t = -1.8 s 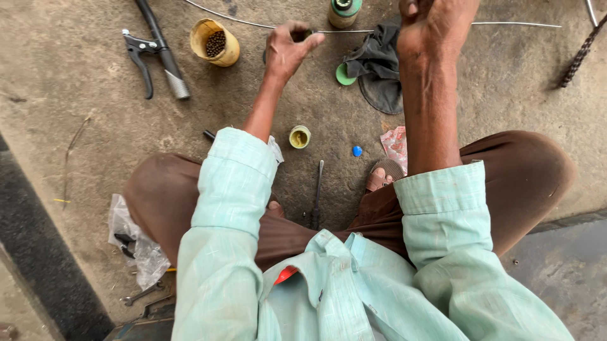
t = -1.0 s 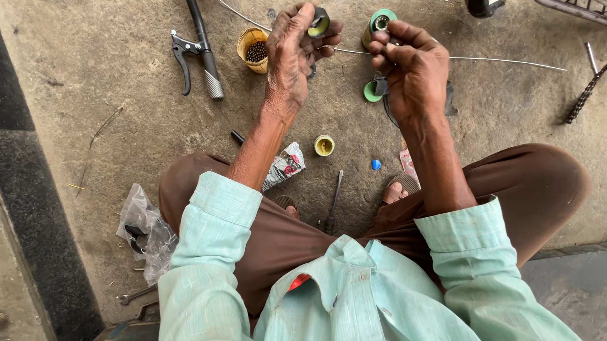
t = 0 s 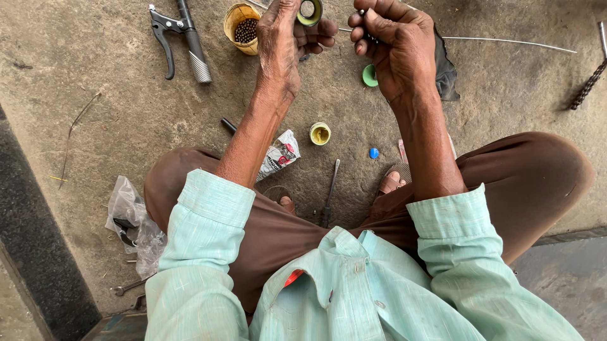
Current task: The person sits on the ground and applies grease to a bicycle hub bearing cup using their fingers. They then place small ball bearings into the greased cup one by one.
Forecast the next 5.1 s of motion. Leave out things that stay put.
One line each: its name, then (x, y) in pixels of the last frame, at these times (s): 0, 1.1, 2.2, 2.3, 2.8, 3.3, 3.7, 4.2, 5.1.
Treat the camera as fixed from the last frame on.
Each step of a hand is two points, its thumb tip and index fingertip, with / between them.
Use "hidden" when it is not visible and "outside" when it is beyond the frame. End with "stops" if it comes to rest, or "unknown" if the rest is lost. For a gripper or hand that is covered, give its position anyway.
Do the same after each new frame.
greased metal bearing cup: (309, 11) (335, 27) (336, 24) (336, 25) (333, 27) (328, 25) (332, 29) (326, 26) (326, 39)
handful of small steel ball bearings: (369, 37) hidden hidden hidden hidden hidden hidden (359, 46) hidden
left hand: outside/(314, 6) (332, 23)/(336, 6) (324, 14)/(332, 29) (326, 14)/(333, 31) (326, 16)/(331, 32) (318, 10)/(325, 33) (325, 14)/(327, 40) (318, 10)/(324, 34) (324, 15)/(326, 44)
right hand: (372, 9)/(361, 3) (341, 24)/(341, 26) (349, 22)/(345, 20) (346, 23)/(343, 21) (345, 26)/(340, 25) (349, 22)/(340, 20) (343, 25)/(339, 21) (347, 29)/(342, 23) (334, 31)/(337, 31)

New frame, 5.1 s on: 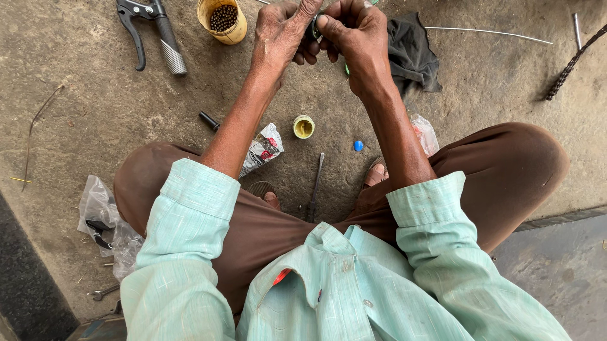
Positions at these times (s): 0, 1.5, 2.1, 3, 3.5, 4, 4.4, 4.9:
greased metal bearing cup: (316, 27) (317, 21) (315, 16) (316, 25) (312, 15) (315, 20) (316, 25) (309, 15)
left hand: (314, 1)/(315, 32) (315, 3)/(317, 27) (307, 1)/(311, 24) (316, 5)/(316, 30) outside/(308, 21) (307, 0)/(308, 29) (316, 8)/(314, 36) outside/(304, 21)
right hand: (324, 18)/(327, 18) (328, 17)/(329, 14) (335, 14)/(329, 11) (324, 20)/(326, 23) (334, 14)/(327, 9) (327, 16)/(325, 16) (326, 20)/(326, 21) (339, 16)/(329, 3)

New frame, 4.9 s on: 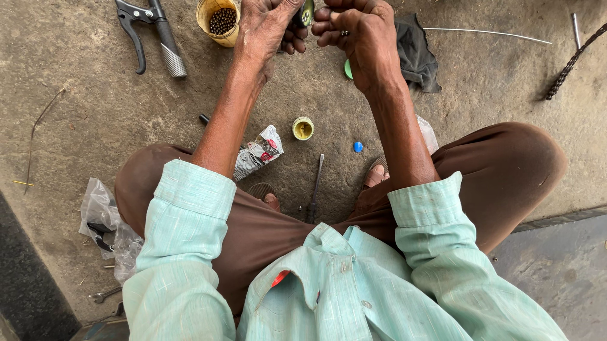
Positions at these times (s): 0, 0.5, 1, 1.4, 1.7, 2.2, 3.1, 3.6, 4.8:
left hand: outside/(301, 18) outside/(300, 17) outside/(306, 23) (307, 1)/(311, 27) outside/(308, 28) outside/(302, 16) outside/(305, 21) stops
right hand: (336, 13)/(326, 1) (329, 12)/(318, 7) (324, 15)/(322, 12) (319, 16)/(322, 16) (328, 20)/(324, 12) (330, 12)/(320, 5) (326, 11)/(321, 9) (325, 14)/(321, 12) (328, 10)/(321, 5)

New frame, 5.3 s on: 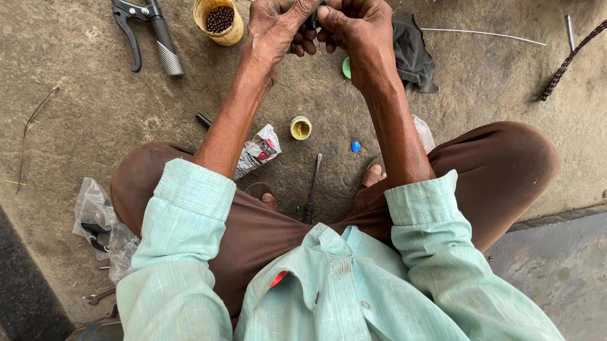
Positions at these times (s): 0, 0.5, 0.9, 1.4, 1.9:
greased metal bearing cup: (316, 17) (307, 9) (309, 15) (310, 18) (303, 6)
left hand: outside/(312, 25) outside/(300, 15) outside/(303, 18) outside/(306, 23) outside/(293, 9)

